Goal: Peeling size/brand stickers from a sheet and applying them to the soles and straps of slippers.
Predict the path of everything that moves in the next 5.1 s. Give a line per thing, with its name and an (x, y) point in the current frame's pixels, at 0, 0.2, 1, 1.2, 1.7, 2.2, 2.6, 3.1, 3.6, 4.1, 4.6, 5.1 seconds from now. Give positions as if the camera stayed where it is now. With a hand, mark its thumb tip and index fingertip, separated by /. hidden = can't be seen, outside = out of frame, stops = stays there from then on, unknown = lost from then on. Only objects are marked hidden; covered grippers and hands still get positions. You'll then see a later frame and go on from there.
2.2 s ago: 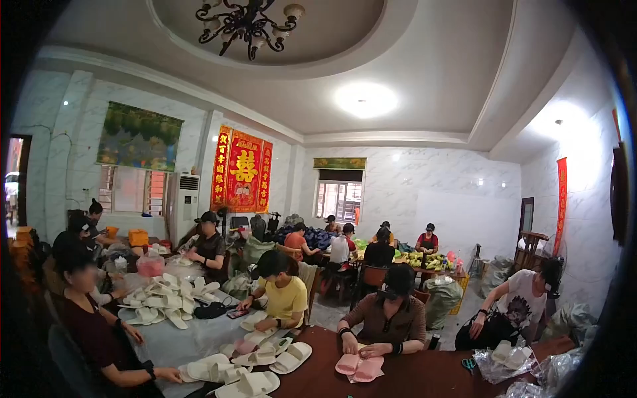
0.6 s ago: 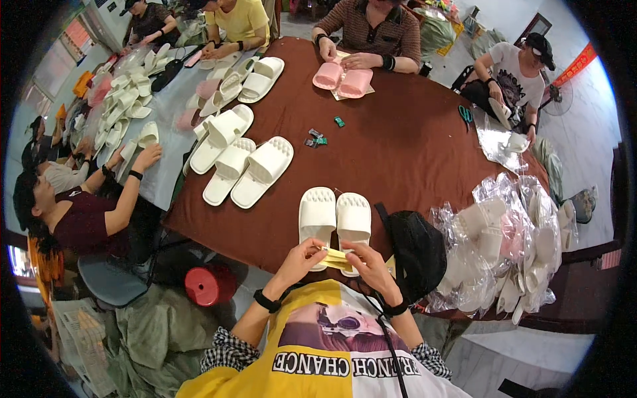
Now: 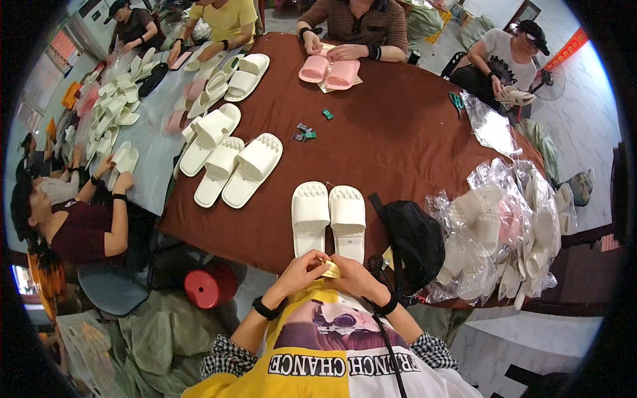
yellow sticker sheet: (331, 270) (348, 252) (331, 251) (328, 250) (360, 245) (404, 187) (424, 143) (431, 118) (395, 146) (329, 231) (361, 214) (384, 223)
white slipper with toe bumps: (310, 220) (310, 220) (292, 205) (289, 202) (298, 188) (260, 165) (246, 159) (250, 157) (245, 160) stops
white slipper with toe bumps: (347, 224) (347, 224) (328, 217) (327, 217) (327, 210) (286, 183) (274, 167) (281, 163) (273, 173) stops
plain white slipper: hidden hidden (424, 95) (424, 95) (424, 95) (424, 95) (424, 95) (422, 100) (383, 128) (325, 208) (320, 221) (356, 226)
plain white slipper: hidden hidden (422, 105) (422, 105) (422, 105) (422, 105) (422, 105) (420, 114) (377, 152) (303, 242) (289, 257) (290, 263)
left hand: (327, 267)/(326, 260) (320, 259)/(321, 249) (308, 253)/(302, 223) (315, 249)/(305, 217) (321, 238)/(310, 217) (285, 211)/(273, 192) (281, 196)/(265, 181) (285, 198)/(269, 186) (286, 195)/(270, 182) (283, 193)/(270, 177) (321, 263)/(319, 238) (321, 262)/(319, 249)
right hand: (326, 281)/(331, 267) (340, 259)/(346, 251) (328, 256)/(327, 239) (326, 257)/(322, 242) (355, 249)/(354, 238) (395, 191)/(391, 181) (418, 145)/(418, 141) (429, 121)/(430, 110) (394, 150)/(395, 142) (332, 236)/(330, 227) (348, 228)/(359, 201) (375, 234)/(396, 203)

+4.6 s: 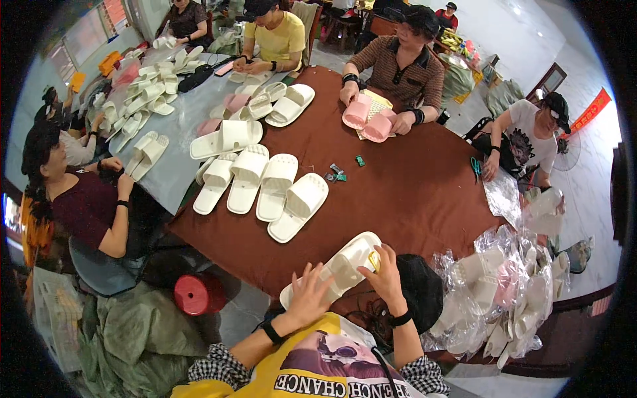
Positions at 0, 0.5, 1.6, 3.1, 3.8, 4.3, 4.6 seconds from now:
yellow sticker sheet: (374, 260) (393, 272) (414, 271) (371, 264) (370, 276) (328, 295) (324, 301)
plain white slipper: (348, 261) (376, 271) (408, 273) (361, 269) (362, 270) (365, 261) (365, 261)
plain white slipper: (311, 288) (305, 293) (331, 261) (326, 257) (327, 257) (327, 252) (327, 252)
left hand: (327, 299)/(330, 275) (326, 298)/(327, 285) (316, 261)/(339, 254) (318, 294)/(314, 254) (315, 289)/(316, 264) (331, 302)/(332, 289) (316, 300)/(322, 293)
right hand: (360, 270)/(375, 248) (382, 281)/(408, 255) (399, 281)/(421, 249) (371, 275)/(372, 248) (365, 284)/(373, 257) (329, 306)/(339, 269) (323, 312)/(332, 279)

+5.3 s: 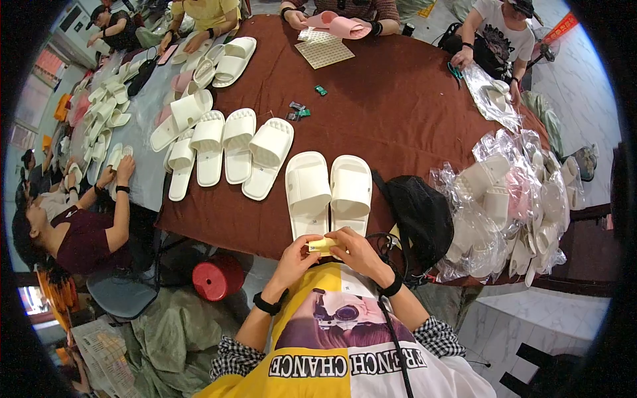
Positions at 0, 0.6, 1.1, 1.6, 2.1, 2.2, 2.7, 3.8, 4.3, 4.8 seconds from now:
yellow sticker sheet: (320, 244) (321, 244) (319, 247) (320, 247) (328, 254) (328, 255) (328, 254) hidden (328, 253) (329, 253)
right hand: (333, 249)/(330, 237) (333, 242)/(330, 229) (326, 245)/(326, 239) (327, 246)/(329, 242) (320, 220)/(322, 218) (319, 219)/(321, 217) (318, 219)/(320, 216) (317, 218)/(318, 214) (325, 217)/(322, 214) (523, 312)/(560, 232)

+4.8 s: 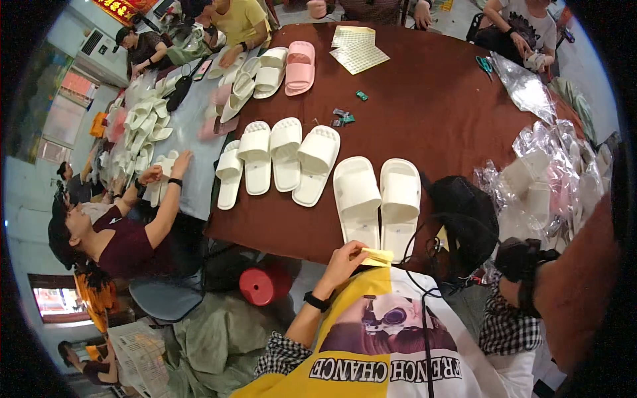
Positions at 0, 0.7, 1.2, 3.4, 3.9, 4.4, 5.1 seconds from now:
yellow sticker sheet: (376, 257) (379, 244) (391, 224) (378, 220) (378, 220) (378, 220) (374, 223)
left hand: (366, 254)/(364, 250) (361, 243)/(362, 234) (357, 220)/(361, 200) (132, 311)/(136, 234) (135, 336)/(136, 262) (125, 344)/(128, 244) (361, 260)/(361, 238)

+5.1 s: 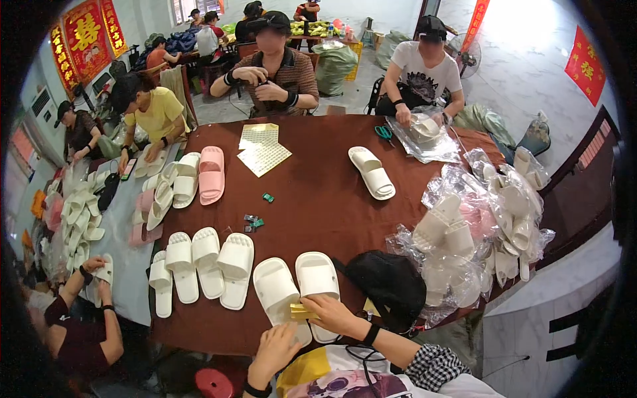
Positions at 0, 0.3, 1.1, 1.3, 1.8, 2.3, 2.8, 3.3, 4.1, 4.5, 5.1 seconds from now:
yellow sticker sheet: (302, 311) (301, 311) (320, 279) (350, 279) (432, 277) (372, 287) (340, 295) (339, 295) (344, 283) (341, 288) (339, 286)
plain white slipper: (318, 292) (319, 291) (322, 298) (342, 299) (389, 278) (345, 299) (323, 304) (317, 303) (289, 297) (191, 257) (162, 248)
plain white slipper: (280, 298) (281, 298) (282, 303) (284, 303) (303, 308) (299, 315) (298, 318) (292, 318) (278, 319) (187, 277) (166, 267)
left hand: (301, 344)/(295, 326) (302, 350)/(296, 334) (279, 300)/(272, 279) (278, 300)/(270, 281) (290, 322)/(271, 298) (293, 335)/(278, 306) (288, 335)/(278, 302) (297, 334)/(290, 300) (300, 326)/(282, 306) (213, 292)/(178, 281) (188, 277)/(176, 257)
right hand: (310, 319)/(304, 301) (309, 314)/(301, 304) (314, 299)/(315, 269) (340, 292)/(344, 277) (412, 280)/(415, 278) (359, 293)/(370, 286) (328, 299)/(335, 298) (331, 299)/(339, 295) (339, 285)/(341, 280) (337, 291)/(340, 286) (334, 291)/(337, 287)

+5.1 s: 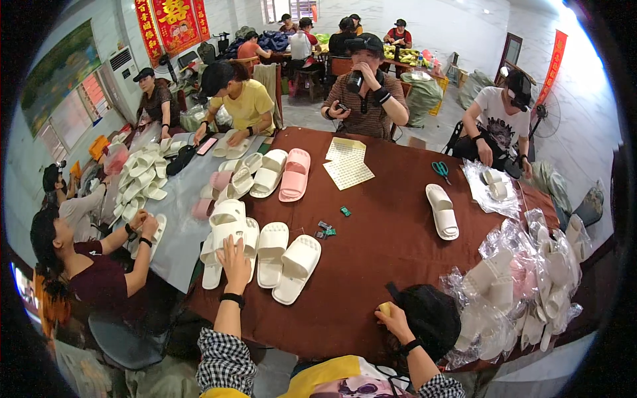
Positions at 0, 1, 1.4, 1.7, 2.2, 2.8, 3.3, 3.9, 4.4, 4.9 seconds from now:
yellow sticker sheet: (385, 309) (440, 248) (446, 225) (441, 225) (374, 258) (330, 324) (351, 317) (388, 301) (388, 300) (380, 310)
plain white slipper: (229, 227) (212, 233) stops
plain white slipper: (229, 246) (208, 250) stops
white slipper with toe bumps: (441, 209) (441, 209) (438, 207) (440, 213) (379, 244) (341, 313) (348, 307) (374, 299) (370, 301) (364, 305)
white slipper with toe bumps: (446, 224) (446, 224) (440, 223) (442, 231) (386, 271) (325, 335) (326, 328) (316, 327) (328, 326) (336, 309)
left hand: (246, 261)/(241, 240) (346, 308)/(345, 284) (346, 311)/(342, 287) (349, 313)/(347, 290) (348, 309)/(346, 285) (312, 313)/(319, 297) (343, 344)/(336, 318) (307, 344)/(319, 332) (316, 330)/(323, 307) (320, 304)/(336, 285)
right hand: (377, 313)/(381, 310) (432, 242)/(433, 241) (435, 229)/(449, 213) (434, 233)/(443, 215) (371, 263)/(377, 257) (320, 333)/(321, 322) (339, 326)/(353, 299) (387, 306)/(384, 287) (384, 305)/(387, 292) (378, 314)/(383, 306)

